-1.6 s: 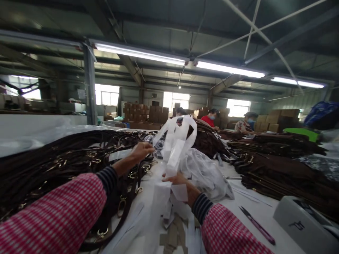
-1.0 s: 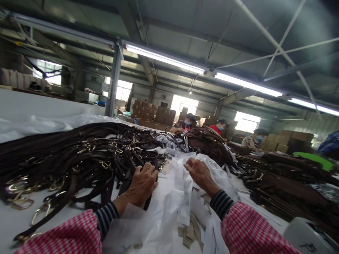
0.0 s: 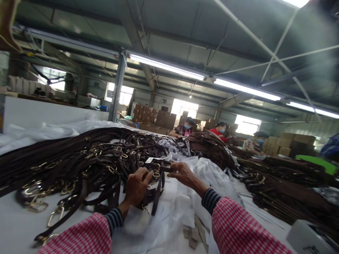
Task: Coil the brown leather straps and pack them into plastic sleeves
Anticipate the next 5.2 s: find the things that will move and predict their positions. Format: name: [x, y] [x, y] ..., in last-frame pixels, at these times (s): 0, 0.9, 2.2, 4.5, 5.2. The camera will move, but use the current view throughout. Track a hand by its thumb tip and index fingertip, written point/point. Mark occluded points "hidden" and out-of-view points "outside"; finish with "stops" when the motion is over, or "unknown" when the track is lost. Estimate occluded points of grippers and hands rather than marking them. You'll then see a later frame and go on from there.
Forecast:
brown leather strap with gold clasps: [162, 169] [204, 193] [223, 207] [207, 231] [201, 229]
long translucent plastic sleeve: [137, 221] outside [170, 243] hidden outside
left hand: [151, 171]/[149, 177] [214, 169]/[208, 179] [177, 227]/[171, 231] unknown
right hand: [169, 175]/[170, 175] [209, 206]/[194, 199] [222, 189]/[208, 198] [199, 243]/[192, 251] outside

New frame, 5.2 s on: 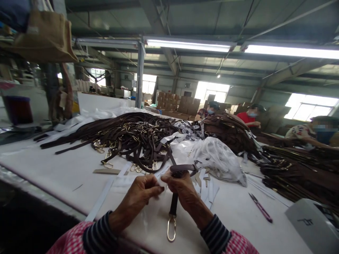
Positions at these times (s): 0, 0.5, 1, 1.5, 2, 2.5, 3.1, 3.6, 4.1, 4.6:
brown leather strap with gold clasps: [180, 169] [173, 169] [189, 147] [190, 127] [193, 129] [189, 136] [174, 164] [173, 178] [167, 190] [160, 206]
long translucent plastic sleeve: [151, 190] [119, 236] outside outside outside outside outside outside outside outside
left hand: [165, 188]/[159, 192] [149, 194]/[146, 203] [147, 218]/[141, 226] [146, 208]/[137, 216] [147, 215]/[138, 220] [148, 213]/[143, 215] [150, 219]/[153, 210] [154, 222]/[154, 213] [152, 216]/[155, 214] [148, 220]/[151, 235]
right hand: [162, 178]/[169, 182] [175, 157]/[167, 170] [174, 162]/[173, 160] [173, 135]/[175, 135] [176, 138]/[176, 138] [172, 145]/[172, 145] [158, 175]/[158, 175] [161, 185]/[159, 186] [151, 202]/[154, 205] [158, 204]/[158, 206]

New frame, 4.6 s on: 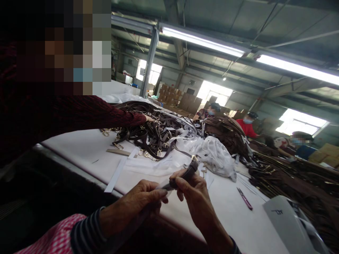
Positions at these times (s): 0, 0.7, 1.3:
brown leather strap with gold clasps: [176, 182] [168, 182] [171, 185]
long translucent plastic sleeve: [132, 226] [151, 191] [136, 227]
left hand: [168, 190]/[166, 202] [165, 195]/[161, 201] [168, 204]/[165, 206]
right hand: [178, 180]/[176, 181] [178, 171]/[169, 175] [181, 174]/[174, 175]

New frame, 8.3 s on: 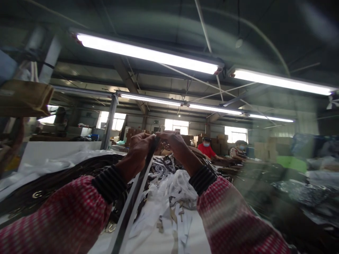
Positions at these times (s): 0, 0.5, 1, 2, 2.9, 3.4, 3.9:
brown leather strap with gold clasps: [135, 192] [146, 182] [142, 183] [155, 229] [182, 217] [210, 206] outside
long translucent plastic sleeve: [131, 205] [144, 188] [140, 188] [153, 233] [181, 222] [210, 206] outside
right hand: [156, 133]/[160, 139] [155, 128]/[157, 137] [160, 140]/[160, 146] [158, 175]/[153, 184] [166, 188]/[169, 188] unknown

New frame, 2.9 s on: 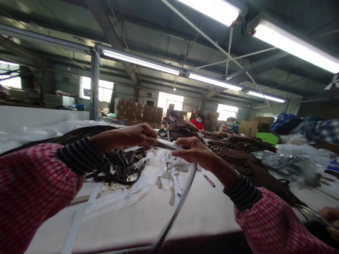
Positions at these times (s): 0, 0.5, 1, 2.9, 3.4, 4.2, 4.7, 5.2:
brown leather strap with gold clasps: [190, 180] [216, 170] [282, 231] [260, 176] [259, 242] outside outside outside
long translucent plastic sleeve: [189, 183] [216, 170] [282, 231] [264, 180] [259, 242] outside outside outside
left hand: [162, 145]/[151, 150] [149, 147]/[139, 151] [214, 172]/[208, 183] unknown

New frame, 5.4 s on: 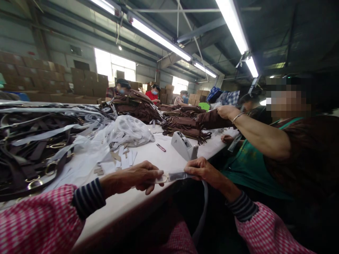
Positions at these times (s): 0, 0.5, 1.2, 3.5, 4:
brown leather strap with gold clasps: [206, 201] [198, 201] [205, 201] [146, 152] [174, 180]
long translucent plastic sleeve: [206, 201] [198, 201] [205, 201] [151, 154] [174, 180]
left hand: [166, 173]/[162, 186] [167, 173]/[159, 179] [154, 172]/[141, 181] unknown
right hand: [184, 170]/[191, 178] [179, 169]/[182, 177] [182, 167]/[188, 175] [228, 196]/[234, 200] [165, 151]/[164, 152]

